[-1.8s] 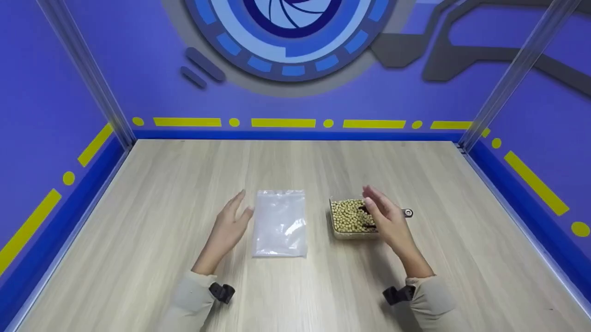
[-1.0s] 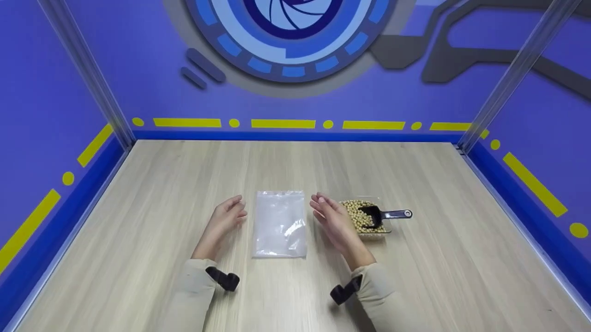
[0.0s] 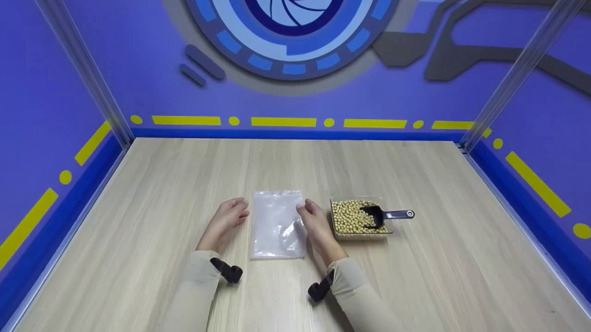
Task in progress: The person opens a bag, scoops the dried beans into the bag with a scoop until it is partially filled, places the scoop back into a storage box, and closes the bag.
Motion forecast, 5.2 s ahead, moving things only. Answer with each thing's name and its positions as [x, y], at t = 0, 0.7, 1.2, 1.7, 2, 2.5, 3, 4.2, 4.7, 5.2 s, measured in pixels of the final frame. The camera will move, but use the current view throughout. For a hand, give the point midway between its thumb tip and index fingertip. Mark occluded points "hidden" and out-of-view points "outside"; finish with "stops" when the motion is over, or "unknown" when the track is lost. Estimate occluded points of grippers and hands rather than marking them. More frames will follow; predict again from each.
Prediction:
clear plastic zip bag: [278, 225] [270, 230] [272, 232] [277, 229] [283, 226] [290, 225] [294, 229] [291, 236] stops
left hand: [248, 204] [248, 206] [253, 210] [258, 207] [263, 204] [272, 201] [280, 203] [290, 201] stops
right hand: [306, 207] [299, 210] [297, 209] [301, 206] [307, 204] [317, 208] [326, 217] [325, 208] [320, 214] [320, 217]

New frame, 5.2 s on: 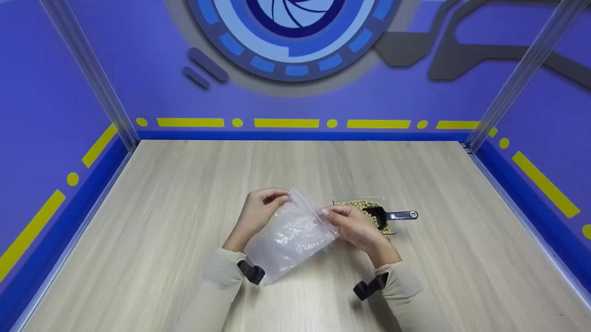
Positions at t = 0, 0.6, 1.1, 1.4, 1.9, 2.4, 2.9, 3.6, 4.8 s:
left hand: [293, 200] [292, 196] [305, 210] [311, 215] [310, 217] [305, 220] stops

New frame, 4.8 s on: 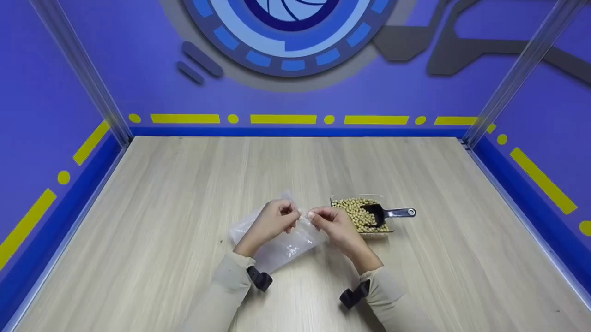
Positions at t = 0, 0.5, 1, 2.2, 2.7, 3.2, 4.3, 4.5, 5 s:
left hand: [301, 220] [300, 220] [298, 221] [298, 227] [299, 232] [298, 236] [300, 231] [301, 229] [294, 213]
right hand: [312, 221] [311, 219] [311, 219] [315, 213] [317, 212] stops

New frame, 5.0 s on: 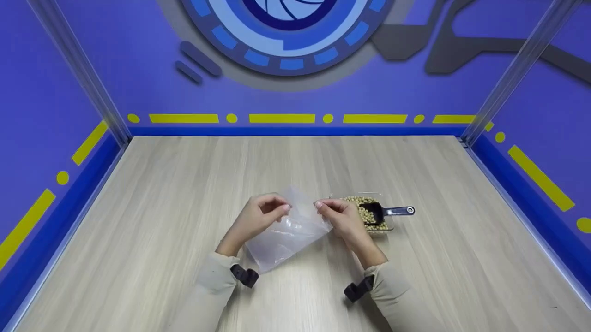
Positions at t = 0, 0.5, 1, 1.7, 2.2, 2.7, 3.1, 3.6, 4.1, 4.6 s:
left hand: [293, 212] [296, 189] [305, 202] [304, 213] [300, 213] [301, 215] [300, 216] stops
right hand: [319, 209] [319, 210] [317, 212] [317, 213] [315, 214] [315, 215] [317, 215] [323, 211] [352, 200] [371, 204]

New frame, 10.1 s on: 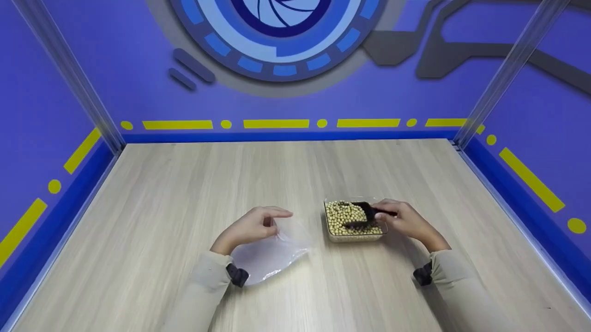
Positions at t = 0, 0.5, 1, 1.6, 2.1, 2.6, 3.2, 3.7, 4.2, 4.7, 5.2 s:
black plastic scoop: [365, 213] [363, 212] [363, 208] [359, 205] [343, 208] [328, 215] [324, 218] stops
right hand: [375, 214] [376, 214] [379, 210] [374, 209] [359, 210] [345, 216] [340, 217] stops

